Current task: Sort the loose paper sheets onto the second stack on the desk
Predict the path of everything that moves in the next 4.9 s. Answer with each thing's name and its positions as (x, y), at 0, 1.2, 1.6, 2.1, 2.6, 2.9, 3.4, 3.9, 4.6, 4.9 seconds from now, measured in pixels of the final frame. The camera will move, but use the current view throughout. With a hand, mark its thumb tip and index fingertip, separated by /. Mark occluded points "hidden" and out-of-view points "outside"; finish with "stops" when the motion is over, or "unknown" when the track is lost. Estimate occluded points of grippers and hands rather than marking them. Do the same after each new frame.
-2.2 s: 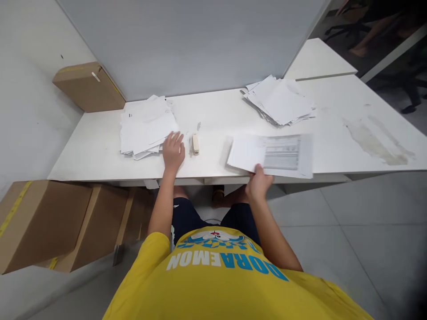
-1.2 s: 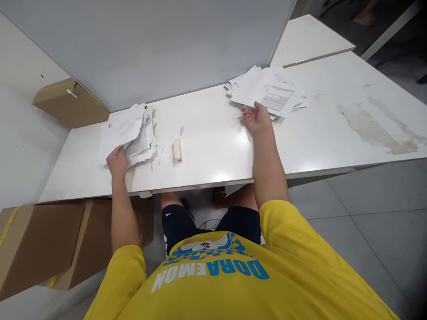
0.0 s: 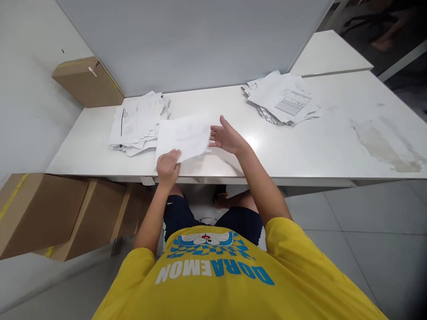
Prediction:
mostly blank white paper sheets: (183, 140) (215, 168) (212, 180) (208, 188) (216, 182) (218, 184) (220, 170) (209, 166) (211, 165) (209, 162)
white sheet with thin border: hidden (146, 165) (64, 67) (141, 120) (140, 125) stops
left hand: (176, 160)/(181, 152) (128, 162)/(123, 151) (62, 101)/(57, 99) (144, 138)/(143, 129) (195, 174)/(198, 164) (200, 172)/(205, 168) (187, 140)/(190, 133) (188, 143)/(193, 135) stops
right hand: (213, 119)/(207, 128) (230, 167)/(232, 164) (228, 177)/(230, 173) (224, 184)/(225, 179) (227, 181)/(229, 175) (235, 183)/(232, 176) (223, 178)/(227, 171) (216, 175)/(220, 168) (216, 170)/(220, 181) (214, 165)/(218, 177)

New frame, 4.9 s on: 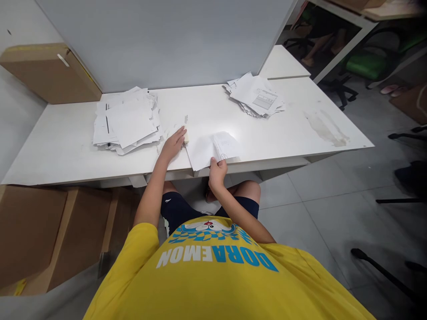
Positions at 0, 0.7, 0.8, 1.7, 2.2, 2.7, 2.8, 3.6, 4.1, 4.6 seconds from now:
mostly blank white paper sheets: (212, 150) (213, 150) (213, 150) (249, 86) (258, 95) stops
white sheet with thin border: (131, 122) (131, 122) (131, 122) (131, 122) (131, 122) (131, 120) (134, 118) (196, 156) (201, 166) hidden
printed sheet with black header line: (107, 125) (107, 125) (107, 125) (107, 125) (107, 125) (107, 125) (107, 125) (107, 125) (117, 123) (208, 159)
left hand: (184, 137)/(188, 130) (188, 140)/(191, 134) (187, 139)/(191, 134) (181, 137)/(183, 131) (176, 136)/(180, 131) (137, 142)/(137, 138) (129, 145)/(133, 143) (142, 141)/(127, 127) (135, 147)/(136, 141) (188, 189)/(197, 183)
right hand: (213, 156)/(217, 166) (213, 156)/(217, 167) (213, 156)/(217, 167) (246, 91)/(245, 89) (215, 113)/(215, 111) (217, 126)/(215, 123) (209, 136)/(207, 135) (203, 170)/(203, 158) (207, 174)/(206, 165) (229, 161)/(206, 160)

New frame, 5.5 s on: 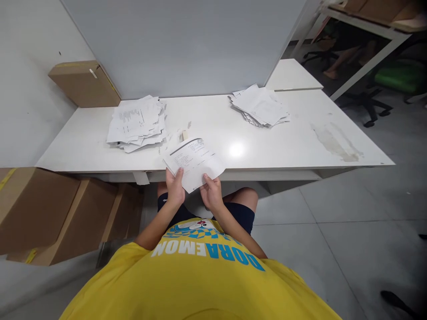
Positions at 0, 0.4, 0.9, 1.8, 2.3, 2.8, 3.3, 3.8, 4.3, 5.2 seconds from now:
printed sheet with black header line: (194, 164) (195, 167) (204, 171) (211, 155) (208, 154) (209, 155) (242, 135) (251, 97) (256, 106) (256, 106)
left hand: (184, 168)/(175, 157) (182, 168)/(174, 157) (184, 170)/(183, 160) (187, 149)/(184, 137) (183, 149)/(190, 142) (183, 148)/(191, 143) (181, 145)/(188, 138) (179, 140)/(184, 141) (177, 142)/(183, 144) (152, 141)/(141, 132)
right hand: (204, 174)/(206, 165) (212, 171)/(210, 162) (209, 175)/(212, 167) (210, 159)/(211, 157) (210, 158)/(211, 157) (211, 159)/(214, 155) (252, 141)/(256, 138) (258, 102)/(250, 103) (239, 115)/(237, 113) (234, 132)/(233, 127)

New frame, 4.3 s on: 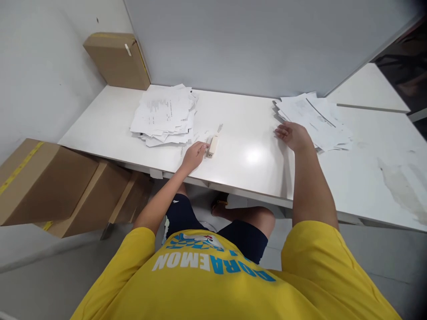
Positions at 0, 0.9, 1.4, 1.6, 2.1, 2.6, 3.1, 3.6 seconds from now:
bundle of text-printed sheets: (157, 112) (157, 111) (165, 144) (172, 150) (170, 152) (169, 156) (166, 142) (157, 165)
left hand: (205, 145)/(210, 148) (176, 137)/(166, 124) (179, 159)/(184, 153) (189, 171)/(194, 165) (151, 153)/(148, 147) (151, 159)/(151, 154) (147, 153)/(142, 144) (137, 164)/(148, 157)
right hand: (285, 126)/(284, 124) (273, 147)/(274, 140) (193, 174)/(190, 168) (188, 162)/(188, 161) (192, 162)/(191, 156) (198, 158)/(199, 151) (198, 146)/(199, 143) (181, 168)/(186, 158)

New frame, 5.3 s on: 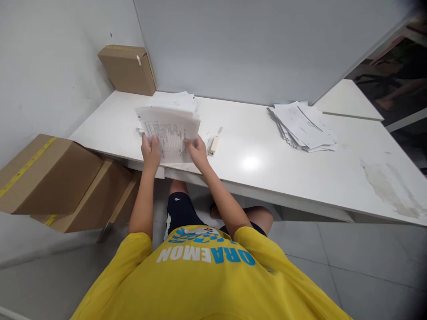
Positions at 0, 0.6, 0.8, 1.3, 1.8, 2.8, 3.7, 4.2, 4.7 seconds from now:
bundle of text-printed sheets: (169, 136) (202, 196) (207, 201) (219, 190) (237, 174) (241, 162) (244, 164) (313, 120) (310, 120)
right hand: (184, 138)/(184, 134) (209, 189)/(204, 183) (215, 192)/(210, 184) (228, 183)/(225, 176) (230, 186)/(232, 179) (233, 173)/(230, 172) (237, 176)/(234, 174) (303, 130)/(304, 124) (293, 116)/(278, 124)

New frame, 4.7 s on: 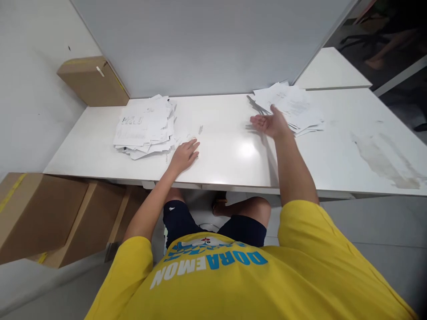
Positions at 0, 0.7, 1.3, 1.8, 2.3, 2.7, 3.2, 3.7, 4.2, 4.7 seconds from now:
paper sheets with handwritten marks: (137, 125) (134, 133) (137, 130) (165, 146) (196, 179) (212, 184) (210, 192) (220, 183) (222, 170) (222, 168)
left hand: (198, 153)/(201, 145) (148, 146)/(146, 144) (146, 146)/(145, 139) (166, 171)/(171, 159) (200, 211)/(212, 205) (181, 183)/(182, 171) (199, 174)/(199, 178) (194, 151)/(195, 146) (199, 149)/(203, 144) (197, 148)/(202, 144)
right hand: (272, 105)/(259, 116) (253, 133)/(253, 128) (252, 134)/(251, 130) (214, 167)/(202, 169) (204, 191)/(200, 180) (218, 199)/(216, 188) (214, 203)/(211, 188) (223, 192)/(227, 179) (219, 175)/(223, 168) (217, 172)/(223, 163)

